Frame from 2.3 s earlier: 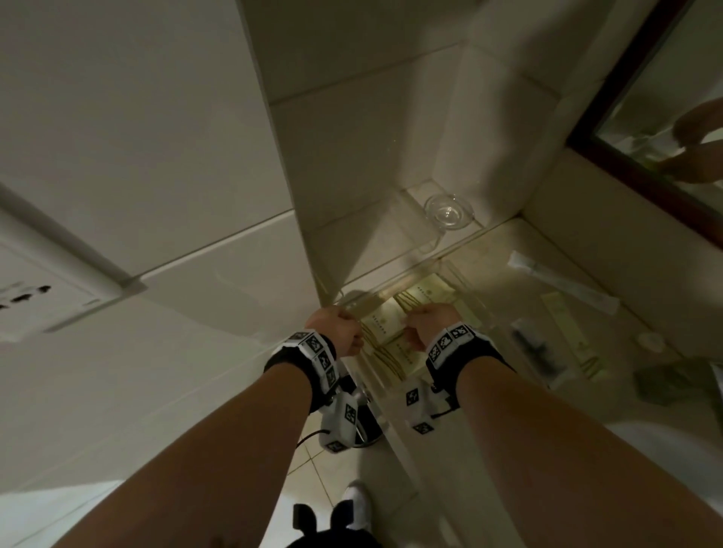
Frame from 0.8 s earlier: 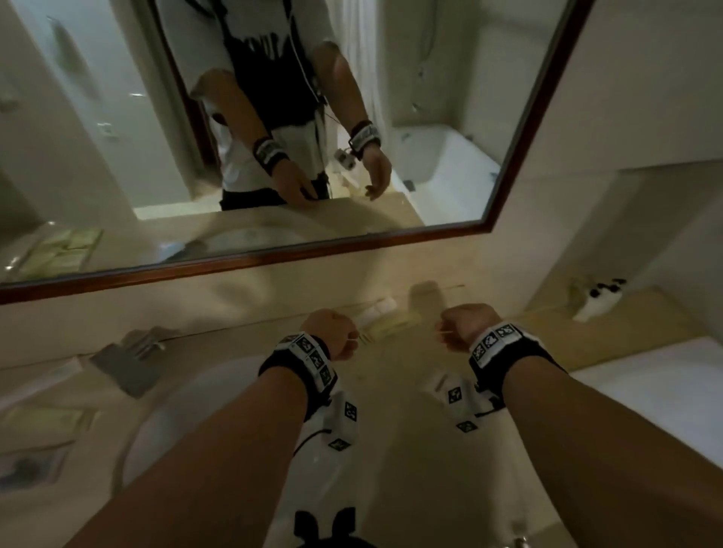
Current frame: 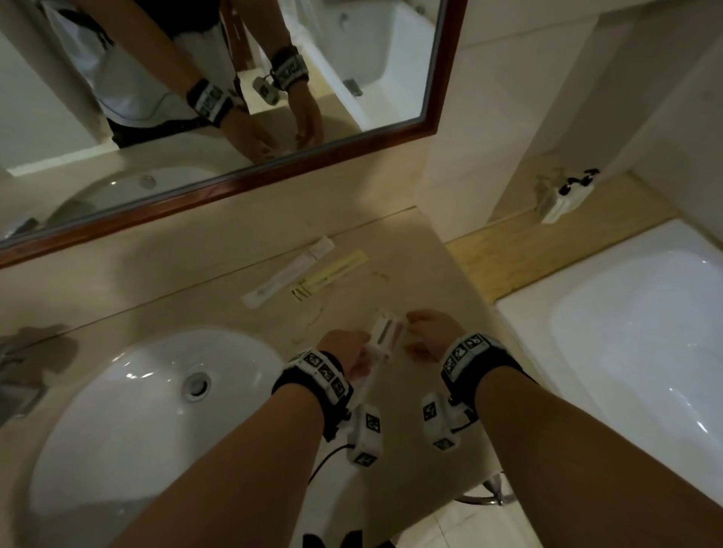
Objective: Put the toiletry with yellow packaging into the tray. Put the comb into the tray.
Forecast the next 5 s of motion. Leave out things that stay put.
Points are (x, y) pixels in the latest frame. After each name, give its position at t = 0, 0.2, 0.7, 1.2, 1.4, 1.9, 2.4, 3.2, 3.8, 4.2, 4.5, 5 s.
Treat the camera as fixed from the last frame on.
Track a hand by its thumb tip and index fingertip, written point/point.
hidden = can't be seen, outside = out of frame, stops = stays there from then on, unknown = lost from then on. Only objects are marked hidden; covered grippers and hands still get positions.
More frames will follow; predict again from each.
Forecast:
small white packet with coloured stripes: (385, 333) (379, 335) (341, 287) outside outside outside outside outside outside outside stops
left hand: (371, 339)/(373, 346) (377, 341)/(374, 346) (342, 303)/(335, 296) (1, 392)/(10, 413) outside outside outside outside outside outside unknown
right hand: (409, 324)/(405, 316) (399, 332)/(395, 326) (363, 299)/(361, 305) outside outside outside outside outside outside outside unknown

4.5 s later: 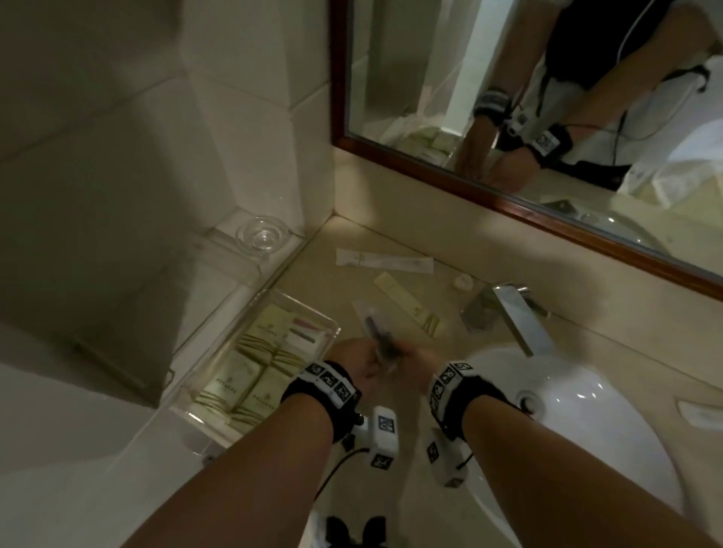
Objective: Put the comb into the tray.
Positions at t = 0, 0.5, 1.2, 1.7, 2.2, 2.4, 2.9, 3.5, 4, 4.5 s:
clear packet with dark item: (389, 335) (398, 341) (352, 347) (258, 405) (277, 394) stops

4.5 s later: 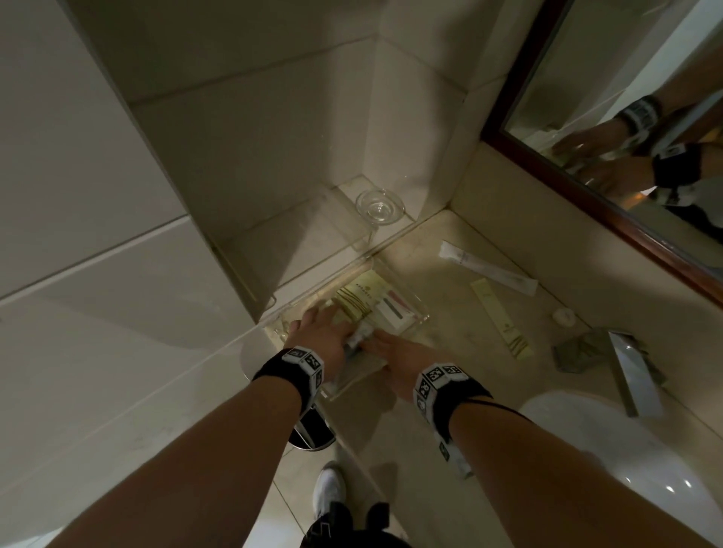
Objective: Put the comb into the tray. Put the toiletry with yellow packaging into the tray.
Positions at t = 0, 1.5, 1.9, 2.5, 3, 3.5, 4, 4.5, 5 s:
clear packet with dark item: (351, 349) (364, 336) stops
long yellow packet: outside outside outside outside outside outside outside (656, 343) (400, 324)
left hand: (351, 347)/(354, 323) outside outside outside outside outside outside (625, 355)/(610, 361) (365, 354)/(362, 352)
right hand: (379, 365)/(355, 341) outside outside outside outside outside outside (655, 364)/(651, 354) (430, 303)/(436, 304)

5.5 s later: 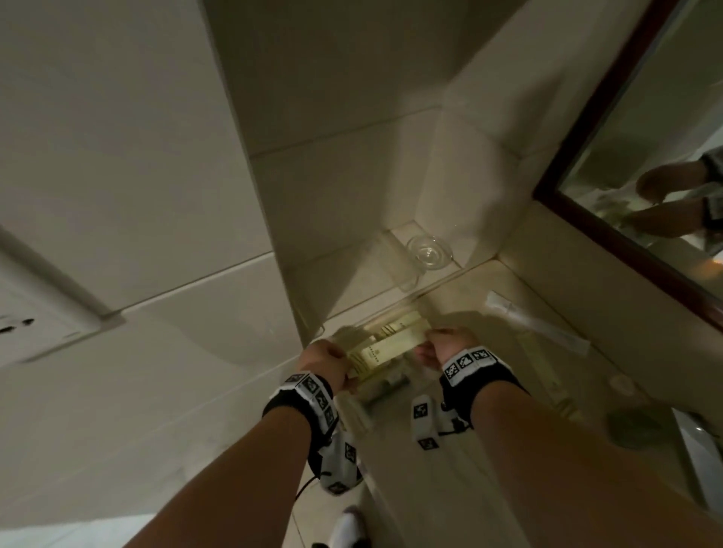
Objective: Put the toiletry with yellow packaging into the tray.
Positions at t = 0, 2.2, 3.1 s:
long yellow packet: (547, 375) (549, 384) (504, 336)
left hand: (345, 363)/(345, 358) (549, 382)/(551, 381) (500, 357)/(488, 357)
right hand: (428, 337)/(427, 334) (569, 386)/(566, 391) (487, 351)/(488, 354)

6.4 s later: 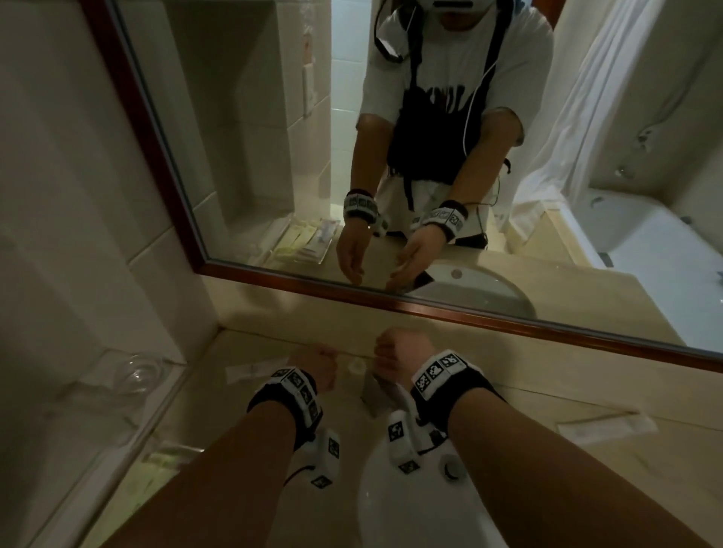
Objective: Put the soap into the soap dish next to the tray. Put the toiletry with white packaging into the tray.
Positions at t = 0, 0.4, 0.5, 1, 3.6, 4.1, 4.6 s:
small round white soap: (357, 366) (357, 366) (352, 369) (328, 384) (133, 379) stops
long white packet: (262, 368) (262, 368) (262, 368) (262, 368) (262, 368) (286, 364) (283, 356)

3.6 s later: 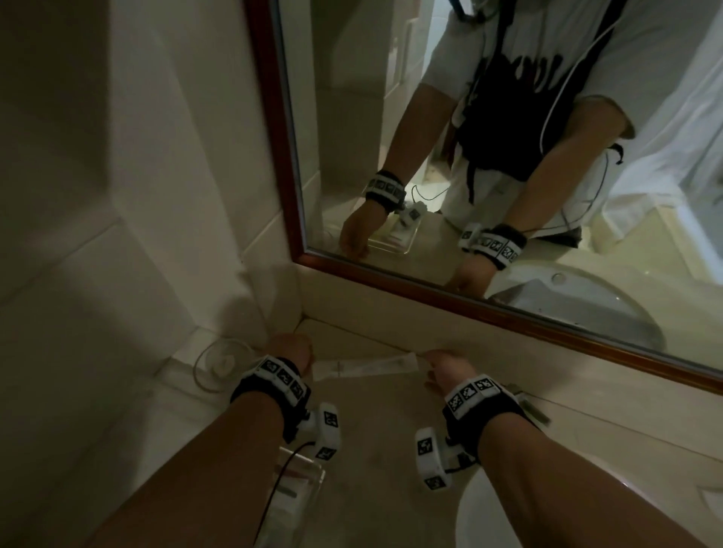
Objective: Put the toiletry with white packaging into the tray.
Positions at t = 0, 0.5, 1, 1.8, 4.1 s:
long white packet: (365, 366) (373, 366) (373, 359) (568, 432) outside
right hand: (425, 357)/(426, 356) (419, 362)/(422, 357) (406, 371)/(409, 368) (540, 428)/(541, 433) (360, 451)/(362, 444)

